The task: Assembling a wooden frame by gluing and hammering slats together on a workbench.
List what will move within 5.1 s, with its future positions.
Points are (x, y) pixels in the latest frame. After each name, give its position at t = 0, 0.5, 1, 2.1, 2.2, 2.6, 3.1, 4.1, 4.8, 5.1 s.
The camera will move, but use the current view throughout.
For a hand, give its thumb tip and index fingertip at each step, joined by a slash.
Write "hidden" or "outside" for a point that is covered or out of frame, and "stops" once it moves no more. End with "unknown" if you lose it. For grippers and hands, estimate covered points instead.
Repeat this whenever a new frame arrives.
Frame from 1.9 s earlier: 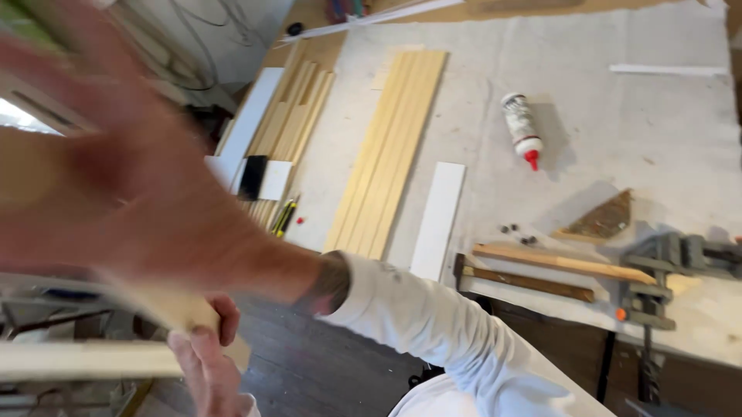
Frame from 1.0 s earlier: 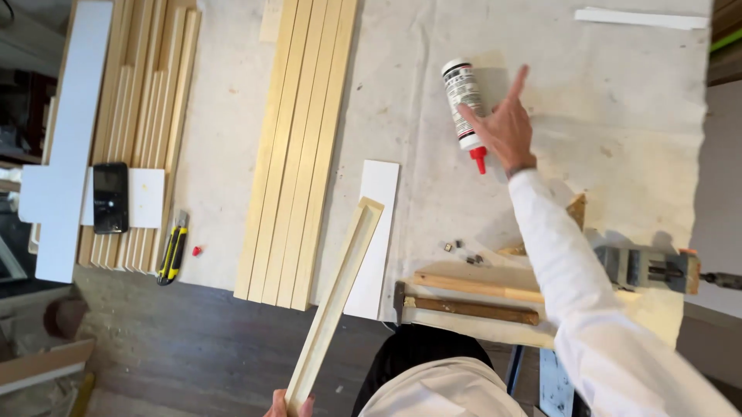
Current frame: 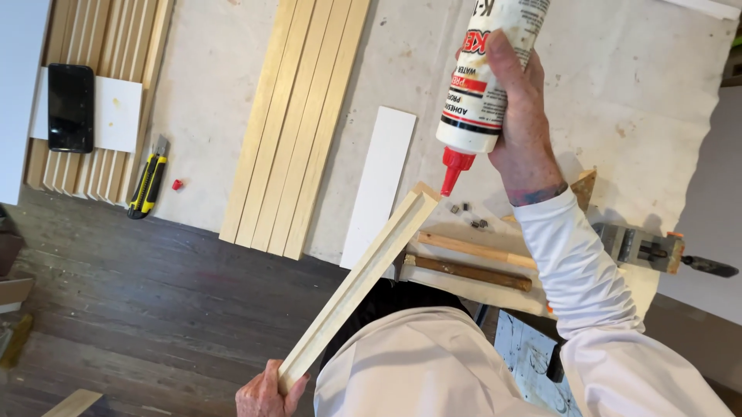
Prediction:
grooved wooden slat: (359, 284) (361, 282) (358, 280) (361, 285) (360, 283) (337, 294) (342, 293) (353, 295) stops
white glue bottle with red nozzle: (487, 75) (505, 85) (508, 79) (504, 86) (496, 76) (455, 95) (444, 105) stops
right hand: (499, 39)/(485, 31) (511, 45)/(518, 23) (505, 43)/(515, 27) (491, 45)/(504, 20) (471, 60)/(499, 9) (439, 87)/(504, 52) (447, 106)/(482, 73) (484, 243)/(419, 202) (464, 243)/(400, 205) (463, 244)/(399, 202)

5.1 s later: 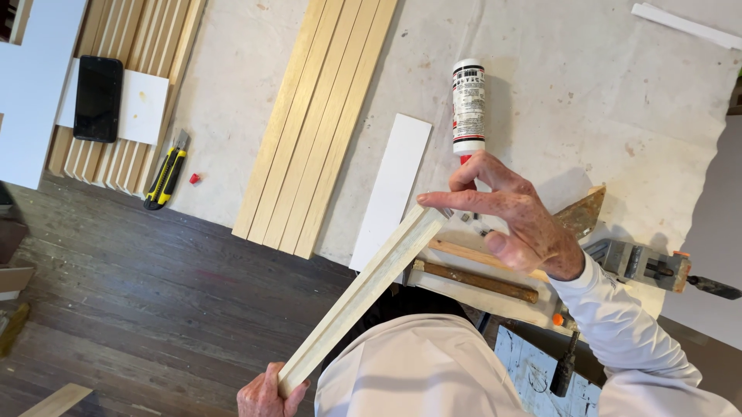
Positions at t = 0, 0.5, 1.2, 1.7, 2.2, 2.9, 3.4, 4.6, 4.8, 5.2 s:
right hand: (496, 238)/(430, 199) (487, 245)/(422, 203) (500, 239)/(427, 204) (503, 232)/(438, 196) (501, 230)/(438, 201) (506, 228)/(438, 209) (529, 234)/(452, 218) (504, 245)/(434, 209) (439, 240)/(457, 140) (452, 197)/(471, 116)

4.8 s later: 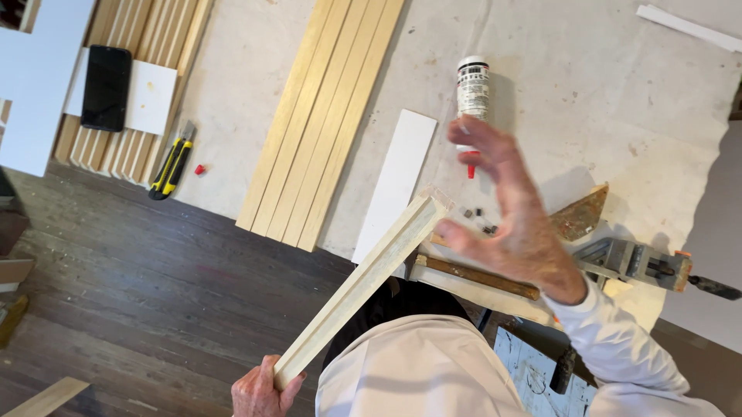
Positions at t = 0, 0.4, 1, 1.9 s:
right hand: (444, 224)/(465, 122) (457, 181)/(478, 100) (498, 244)/(458, 219) (519, 251)/(453, 217)

